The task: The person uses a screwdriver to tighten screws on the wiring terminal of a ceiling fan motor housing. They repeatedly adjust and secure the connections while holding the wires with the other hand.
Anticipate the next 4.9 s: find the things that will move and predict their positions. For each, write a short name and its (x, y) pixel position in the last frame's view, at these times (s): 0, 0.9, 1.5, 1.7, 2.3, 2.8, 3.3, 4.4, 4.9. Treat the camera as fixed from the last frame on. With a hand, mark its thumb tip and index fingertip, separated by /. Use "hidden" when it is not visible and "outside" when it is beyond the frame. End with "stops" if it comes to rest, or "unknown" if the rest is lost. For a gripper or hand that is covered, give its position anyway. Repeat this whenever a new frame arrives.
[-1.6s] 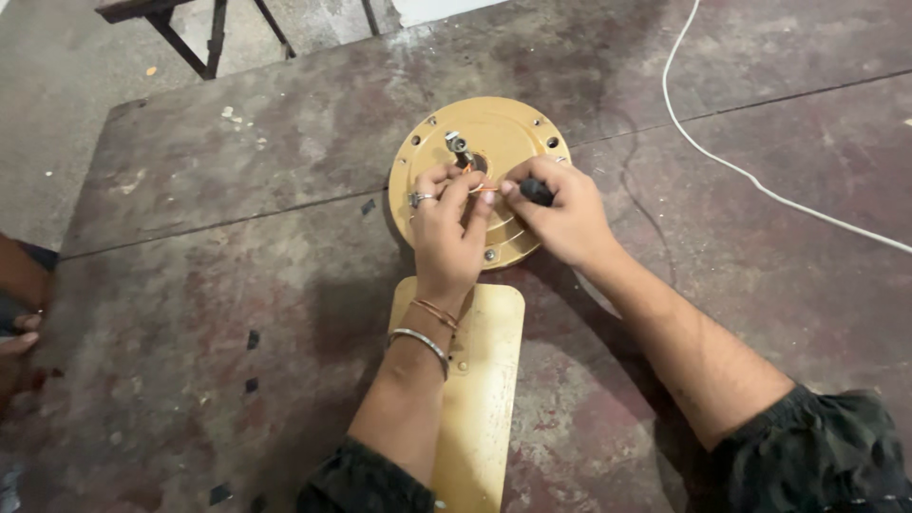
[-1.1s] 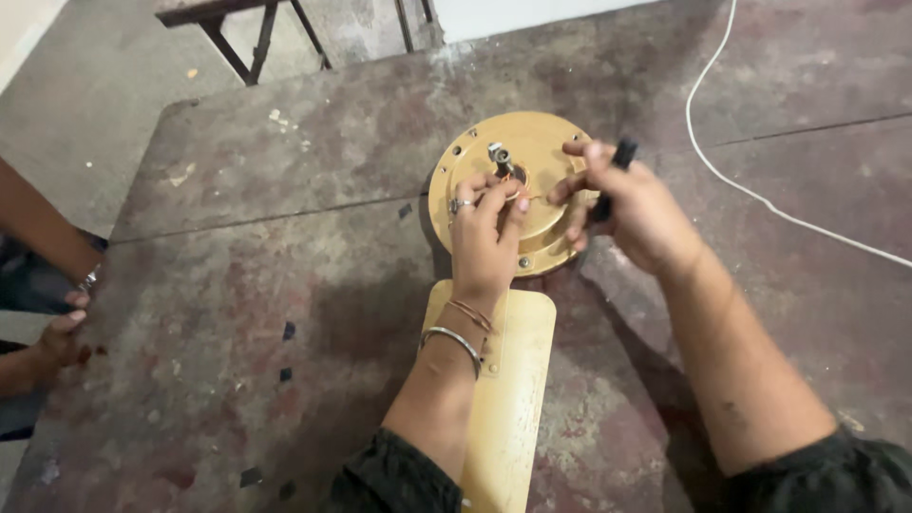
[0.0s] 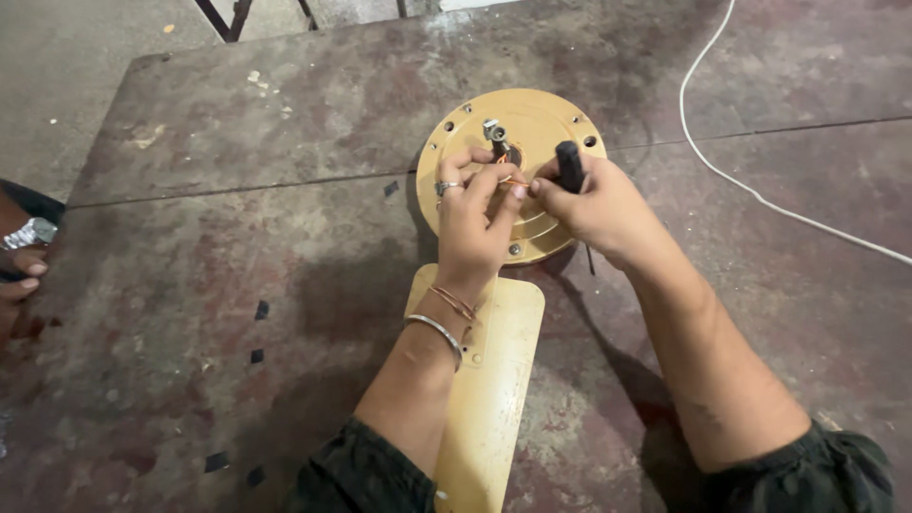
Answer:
black-handled screwdriver: (571, 174) (571, 167) (554, 173) (558, 171) (589, 190) (567, 169) (553, 199) (532, 203) (555, 169)
right hand: (536, 186)/(537, 191) (535, 174)/(537, 200) (522, 178)/(522, 187) (524, 182)/(522, 189) (559, 140)/(535, 173) (533, 184)/(534, 193) (535, 201)/(533, 178) (528, 210)/(530, 186) (536, 185)/(538, 188)

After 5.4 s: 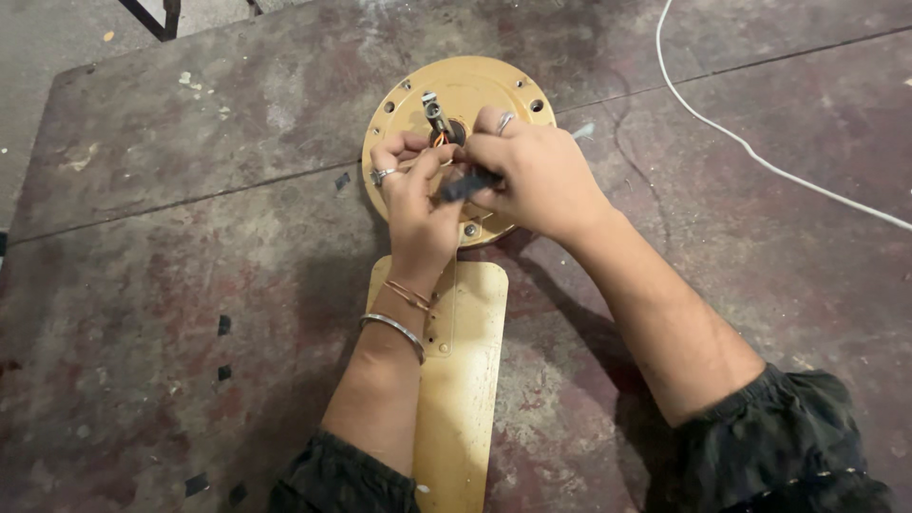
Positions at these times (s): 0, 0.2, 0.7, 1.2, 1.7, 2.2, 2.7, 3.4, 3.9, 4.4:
black-handled screwdriver: (470, 184) (475, 204) (516, 127) (497, 160) (502, 166) (502, 141) (504, 141) (497, 142) (521, 129) (552, 113)
left hand: (453, 179)/(455, 151) (451, 172)/(454, 154) (458, 167)/(450, 156) (461, 176)/(456, 162) (455, 170)/(454, 161) (454, 162)/(446, 152) (449, 157)/(443, 150) (436, 156)/(433, 149) (401, 158)/(402, 149) (461, 156)/(431, 140)
right hand: (476, 192)/(472, 161) (476, 178)/(467, 158) (485, 156)/(481, 155) (485, 178)/(480, 151) (491, 167)/(475, 149) (470, 173)/(463, 152) (464, 165)/(459, 158) (459, 168)/(461, 161) (475, 154)/(481, 145) (505, 120)/(519, 117)

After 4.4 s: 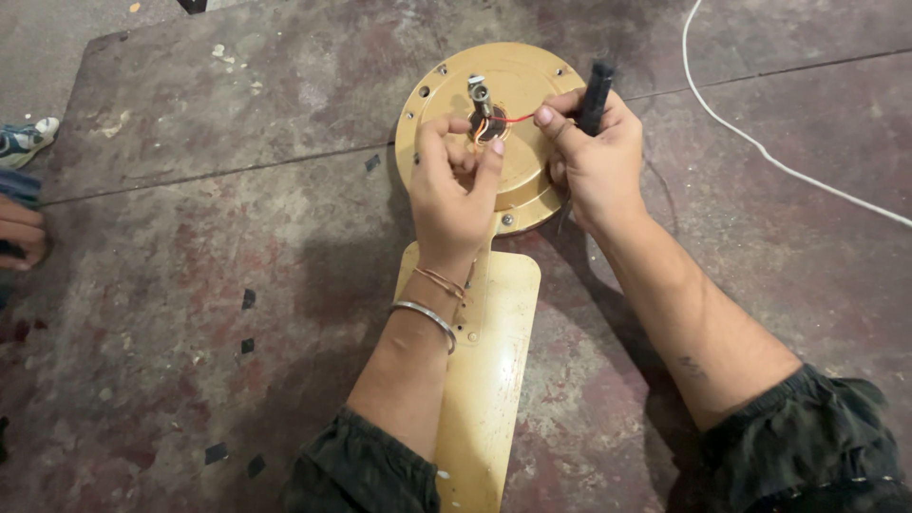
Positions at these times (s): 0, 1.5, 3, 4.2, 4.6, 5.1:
black-handled screwdriver: (593, 108) (557, 145) (529, 163) (535, 180) (515, 178) (530, 176)
left hand: (497, 147)/(467, 129) (483, 140)/(487, 148) (488, 165)/(492, 157) (496, 149)/(498, 142) (482, 147)/(485, 147) (490, 158)/(482, 160)
right hand: (544, 113)/(558, 110) (509, 151)/(539, 122) (528, 165)/(520, 129) (524, 153)/(520, 140) (514, 169)/(510, 133) (529, 165)/(518, 134)

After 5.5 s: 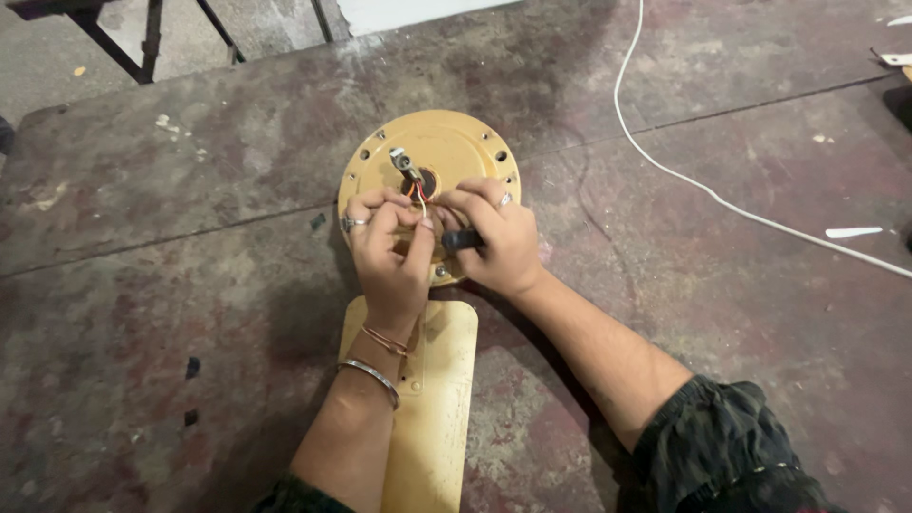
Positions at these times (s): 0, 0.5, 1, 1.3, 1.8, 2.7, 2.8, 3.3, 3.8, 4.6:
black-handled screwdriver: (463, 239) (459, 241) (461, 239) (475, 225) (479, 223) (491, 208) (488, 208) (489, 199) (486, 178) (489, 197)
left hand: (426, 222)/(416, 228) (385, 211)/(382, 208) (423, 220)/(407, 183) (426, 208)/(415, 198) (423, 212)/(427, 191) (429, 212)/(421, 198) (428, 212)/(421, 198) (429, 210)/(425, 192) (437, 212)/(438, 200) (428, 207)/(422, 198)

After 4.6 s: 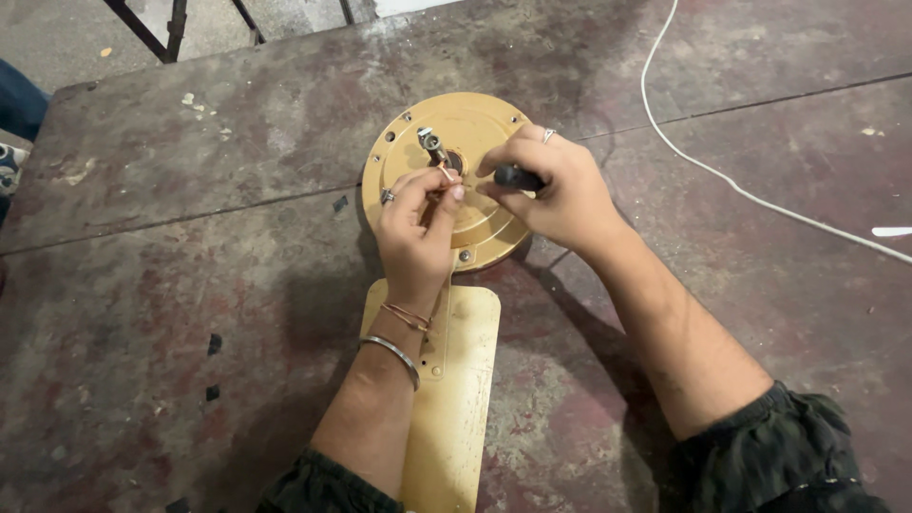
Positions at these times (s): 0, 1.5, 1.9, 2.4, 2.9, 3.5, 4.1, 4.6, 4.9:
black-handled screwdriver: (520, 178) (511, 171) (531, 152) (493, 214) (498, 180) (513, 160) (512, 182) (508, 196) (495, 189)
right hand: (488, 193)/(488, 168) (486, 206)/(482, 204) (500, 176)/(502, 150) (494, 202)/(468, 178) (482, 194)/(485, 177) (489, 193)/(485, 195) (490, 198)/(486, 173) (504, 208)/(486, 178) (488, 197)/(480, 170)

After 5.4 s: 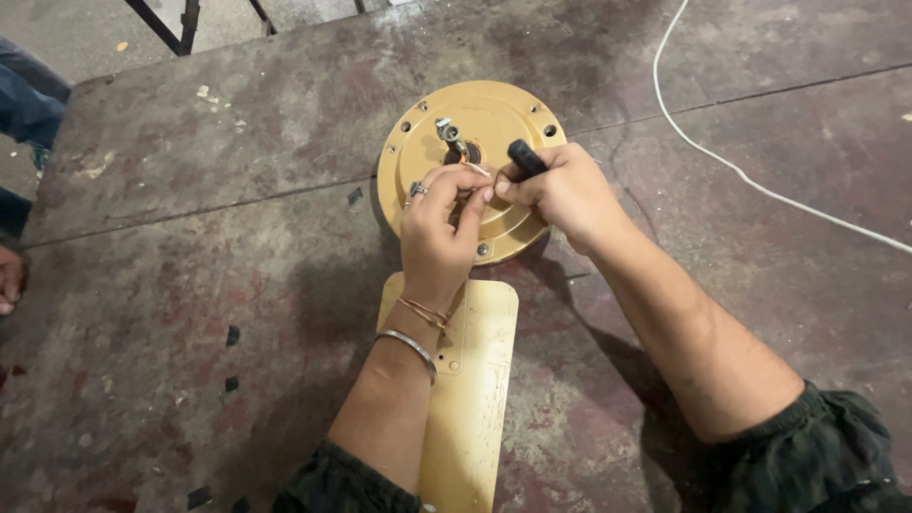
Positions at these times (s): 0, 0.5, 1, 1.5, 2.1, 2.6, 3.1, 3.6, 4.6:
black-handled screwdriver: (527, 160) (536, 151) (501, 204) (524, 161) (522, 161) (515, 173) (512, 179) (521, 165) (517, 164)
bunch of red, orange and white motor wires: (477, 170) (473, 167) (470, 165) (474, 176) (462, 171) (463, 181) (465, 182) (470, 179) (475, 174)
left hand: (485, 189)/(481, 183) (470, 180)/(471, 168) (474, 180)/(471, 172) (478, 181)/(474, 166) (434, 174)/(435, 162) (460, 190)/(463, 179) (464, 190)/(465, 178) (472, 192)/(471, 172) (474, 191)/(465, 162)
right hand: (505, 188)/(497, 186) (498, 173)/(500, 161) (511, 185)/(489, 169) (498, 186)/(496, 186) (496, 193)/(499, 187) (485, 204)/(498, 202) (490, 211)/(493, 203) (491, 192)/(502, 183) (497, 181)/(505, 167)

